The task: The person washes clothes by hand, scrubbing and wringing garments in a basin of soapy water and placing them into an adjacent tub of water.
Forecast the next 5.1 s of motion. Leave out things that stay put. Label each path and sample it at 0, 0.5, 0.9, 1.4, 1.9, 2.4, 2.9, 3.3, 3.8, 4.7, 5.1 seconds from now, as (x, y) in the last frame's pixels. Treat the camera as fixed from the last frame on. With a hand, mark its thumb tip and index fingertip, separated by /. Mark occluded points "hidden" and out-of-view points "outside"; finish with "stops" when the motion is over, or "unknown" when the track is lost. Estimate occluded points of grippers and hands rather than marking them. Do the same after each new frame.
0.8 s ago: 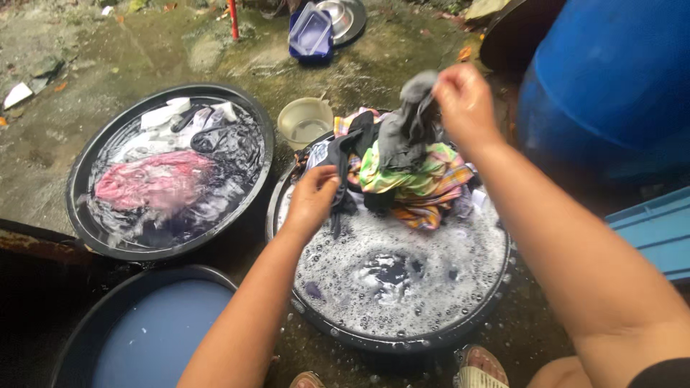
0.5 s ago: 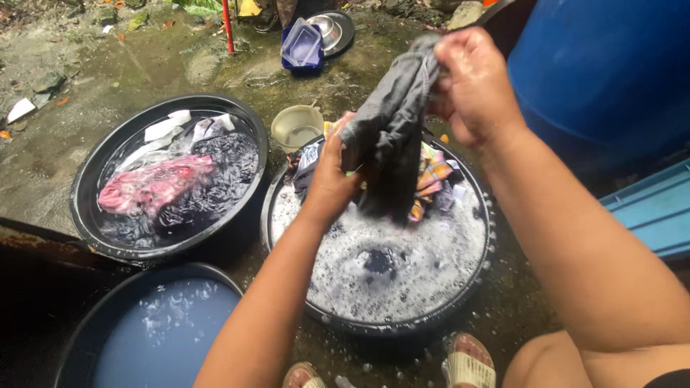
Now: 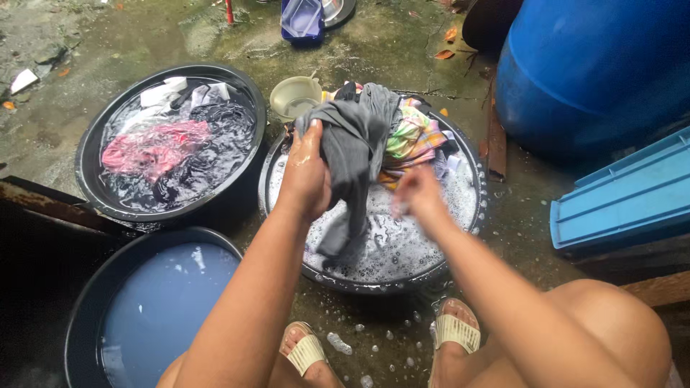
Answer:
gray garment: (350, 156) (372, 203) (379, 203) (375, 208) (369, 209) (369, 219) (374, 236) (367, 231) (368, 149) (370, 241) (370, 237)
left hand: (318, 125)/(324, 114) (335, 186)/(329, 165) (364, 214)/(367, 200) (341, 197)/(340, 200) (320, 224)/(327, 203) (346, 263)/(347, 235) (356, 296)/(359, 274) (328, 263)/(328, 255) (303, 123)/(307, 105) (365, 274)/(355, 245) (363, 287)/(361, 272)
right hand: (394, 191)/(401, 173) (390, 186)/(385, 180) (383, 190)/(377, 194) (409, 179)/(399, 175) (400, 187)/(406, 182) (396, 260)/(382, 234) (392, 282)/(385, 272) (405, 263)/(393, 247) (441, 138)/(425, 69) (388, 274)/(383, 236) (397, 283)/(385, 254)

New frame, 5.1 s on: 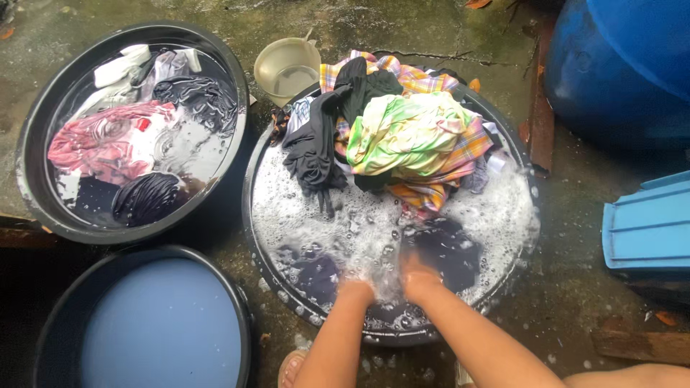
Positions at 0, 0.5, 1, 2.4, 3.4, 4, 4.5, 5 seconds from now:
gray garment: (384, 251) (388, 259) (431, 273) (391, 259) (383, 223) (399, 236) (410, 273) (449, 245)
left hand: (373, 295)/(370, 274) (347, 247)/(331, 199) (484, 20)/(520, 12) (394, 298)/(369, 220) (370, 243)/(350, 212) (376, 253)/(354, 222) (354, 227)/(404, 226) (444, 243)/(433, 243)
right hand: (413, 293)/(399, 255) (444, 278)/(439, 207) (574, 48)/outside (416, 245)/(425, 231) (400, 229)/(409, 188) (466, 200)/(432, 187) (420, 288)/(413, 249) (431, 175)/(414, 183)

